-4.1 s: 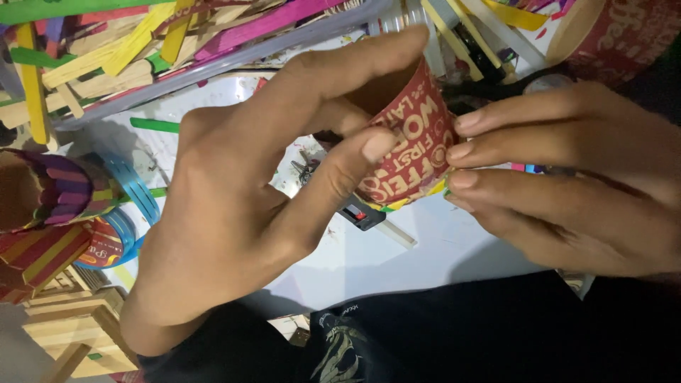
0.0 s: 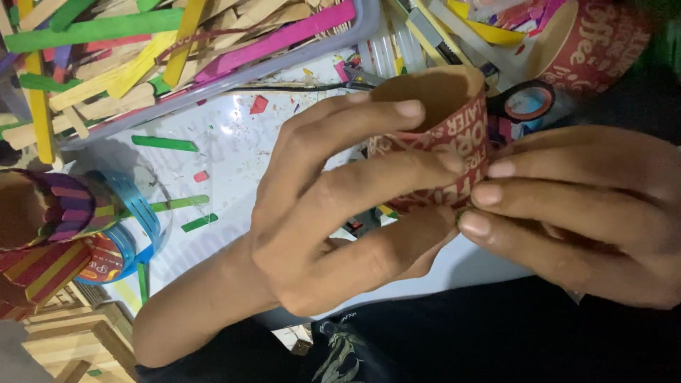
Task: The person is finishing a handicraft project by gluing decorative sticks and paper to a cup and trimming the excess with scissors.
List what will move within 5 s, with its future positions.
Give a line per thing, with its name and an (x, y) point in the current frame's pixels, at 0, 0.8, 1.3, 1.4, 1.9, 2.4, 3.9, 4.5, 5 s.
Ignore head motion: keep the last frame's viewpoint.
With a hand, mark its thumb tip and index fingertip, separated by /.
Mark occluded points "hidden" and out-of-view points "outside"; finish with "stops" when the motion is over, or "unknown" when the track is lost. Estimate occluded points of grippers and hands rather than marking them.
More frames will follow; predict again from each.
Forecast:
red paper coffee cup with yellow-green trim: (434, 136) (442, 132) (444, 129) (442, 128) (439, 134) (437, 136) (414, 111) (421, 107) (424, 121)
left hand: (466, 207)/(446, 210) (444, 197)/(439, 210) (450, 196)/(437, 209) (453, 192)/(435, 209) (465, 191)/(455, 219) (452, 212)/(463, 212) (435, 190)/(430, 207) (430, 205)/(434, 204) (454, 192)/(448, 214)
right hand: (491, 236)/(464, 220) (484, 220)/(491, 187) (490, 220)/(477, 191) (492, 213)/(475, 186) (495, 222)/(474, 192) (484, 212)/(478, 195) (465, 189)/(462, 167) (475, 197)/(475, 175) (479, 209)/(476, 180)

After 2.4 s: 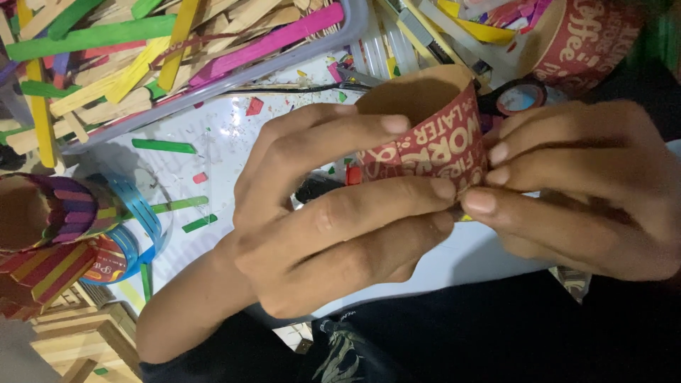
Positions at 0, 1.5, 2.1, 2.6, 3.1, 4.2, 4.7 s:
red paper coffee cup with yellow-green trim: (426, 136) (402, 111) (410, 108) (413, 121) (413, 116) (412, 143) (382, 134)
left hand: (436, 211)/(449, 211) (422, 190)/(419, 206) (416, 205)/(422, 203) (441, 191)/(434, 213) (421, 189)/(418, 207) (428, 201)/(429, 241) (406, 212)/(403, 227)
right hand: (477, 210)/(469, 194) (456, 188)/(452, 166) (467, 196)/(465, 174) (472, 207)/(467, 179) (465, 205)/(459, 187) (462, 207)/(469, 187) (473, 206)/(496, 169)

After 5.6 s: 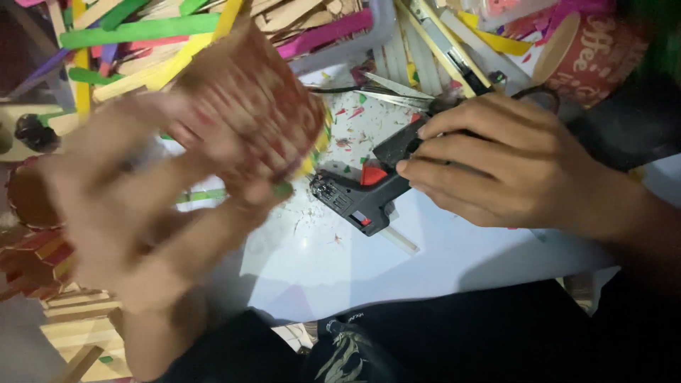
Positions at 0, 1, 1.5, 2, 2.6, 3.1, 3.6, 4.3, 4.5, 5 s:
red paper coffee cup with yellow-green trim: (250, 112) (195, 166) stops
scissors with black and red handles: (442, 104) (442, 104) (442, 104) (442, 104) (442, 104) (442, 104) (442, 104) (441, 124) (454, 121) (473, 130)
small yellow craft stick piece: hidden hidden hidden hidden hidden hidden hidden (345, 143) (324, 140) (302, 141)
left hand: (277, 179)/(249, 188) (192, 134)/(187, 136) (198, 83)/(184, 56) (208, 87)/(194, 54) (375, 82)/(399, 86) (359, 80)/(395, 78) (425, 99)/(428, 103) (343, 154)/(353, 137) (313, 148)/(327, 134) (299, 159)/(309, 139)
right hand: (414, 172)/(405, 165) (436, 143)/(442, 134) (422, 194)/(401, 158) (403, 199)/(382, 197) (532, 142)/(499, 116) (542, 139)/(514, 112) (500, 113)/(505, 85) (492, 150)/(462, 120) (501, 138)/(486, 126) (509, 191)/(482, 111)

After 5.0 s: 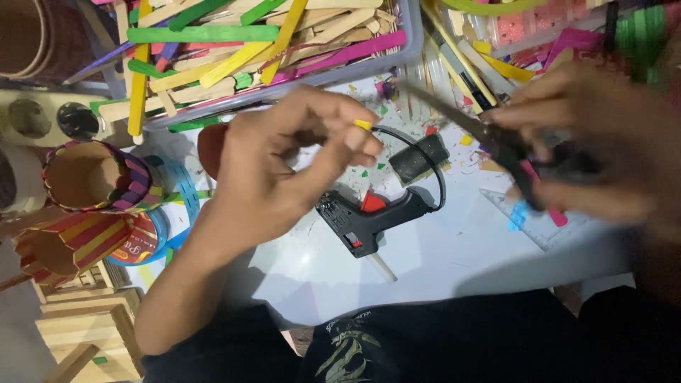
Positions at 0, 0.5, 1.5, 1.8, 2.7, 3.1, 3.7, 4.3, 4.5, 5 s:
scissors with black and red handles: (490, 136) (434, 179) (430, 177) (433, 183) (426, 174) (427, 171) (424, 170) (484, 149) (495, 135) (469, 129)
small yellow craft stick piece: (363, 124) (396, 149) (406, 148) (407, 154) (408, 150) (408, 149) (406, 148) (426, 164) (439, 183) (439, 201)
left hand: (360, 138)/(367, 124) (385, 170)/(386, 140) (402, 166)/(409, 163) (400, 163)/(409, 169) (401, 159)/(407, 170) (400, 156)/(409, 169) (400, 157)/(406, 166) (415, 176)/(424, 173) (428, 196)/(435, 192) (440, 209)/(452, 182)
right hand: (520, 192)/(500, 119) (455, 263)/(422, 172) (445, 259)/(423, 179) (453, 267)/(427, 194) (446, 261)/(420, 187) (444, 259)/(422, 176) (437, 256)/(422, 177) (440, 214)/(453, 139) (446, 192)/(466, 129) (452, 208)/(443, 146)

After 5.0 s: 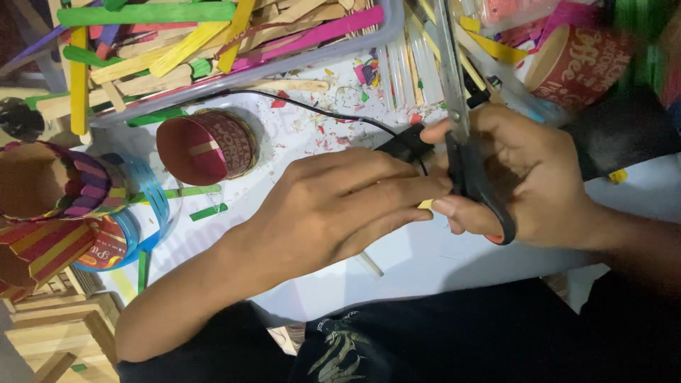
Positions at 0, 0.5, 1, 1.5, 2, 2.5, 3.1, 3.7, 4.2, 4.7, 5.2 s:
scissors with black and red handles: (458, 119) (454, 131) (472, 135) (471, 136) (477, 133) (419, 194) (411, 179) (408, 181) (410, 190) (401, 185) (397, 188)
small yellow craft stick piece: (426, 203) (423, 198) (432, 202) (418, 198) (418, 184) (404, 159) (400, 154) (403, 163) (399, 168) (390, 164) (385, 167)
left hand: (425, 216)/(439, 186) (429, 224)/(423, 198) (430, 235)/(429, 215) (416, 223)/(411, 215) (413, 219)/(411, 214) (384, 192)/(385, 195) (368, 155)/(370, 160) (374, 159)/(368, 170) (370, 165)/(361, 174) (362, 156)/(357, 170) (363, 155)/(358, 170)
right hand: (440, 207)/(430, 139) (439, 214)/(426, 145) (445, 218)/(440, 149) (432, 213)/(438, 146) (433, 211)/(442, 137) (423, 292)/(409, 195) (419, 282)/(409, 201) (420, 284)/(410, 207) (423, 289)/(418, 221) (411, 283)/(408, 215) (411, 284)/(391, 201)

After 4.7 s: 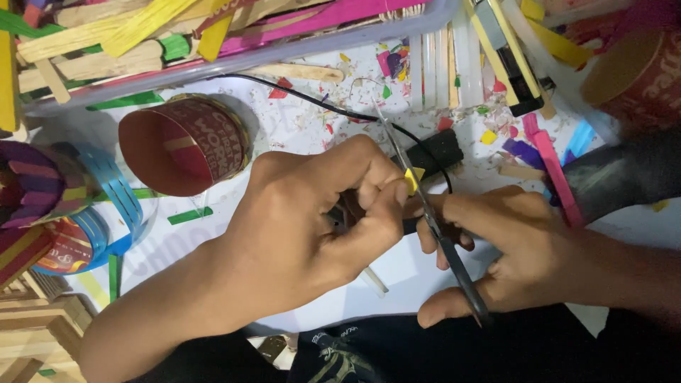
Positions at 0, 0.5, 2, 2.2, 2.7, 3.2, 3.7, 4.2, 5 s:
red paper coffee cup with yellow-green trim: (183, 145) (183, 145) (183, 145) (183, 145) (183, 145) (224, 170) (312, 171) (317, 162) (322, 174)
scissors with black and red handles: (429, 213) (422, 214) (424, 190) (450, 197) (513, 137) (481, 154) stops
black hot glue gun: (351, 226) (351, 226) (351, 226) (351, 226) (351, 226) (351, 226) (374, 276) (461, 278) (471, 257)
small yellow craft stick piece: (412, 179) (405, 181) (343, 144) (343, 144) (343, 144) (343, 144) hidden hidden hidden
left hand: (395, 191)/(386, 210) (396, 188)/(386, 206) (323, 174)/(307, 175) (288, 147)/(291, 134) (182, 170)/(132, 162) (221, 221)/(198, 215) (269, 201)/(258, 192) (280, 190)/(259, 165) (287, 202)/(278, 171)
right hand: (429, 325)/(430, 243) (428, 324)/(410, 224) (420, 266)/(456, 185) (453, 234)/(466, 160) (540, 145)/(577, 100) (397, 257)/(365, 241) (429, 297)/(416, 281) (451, 294)/(435, 234) (442, 278)/(422, 228)

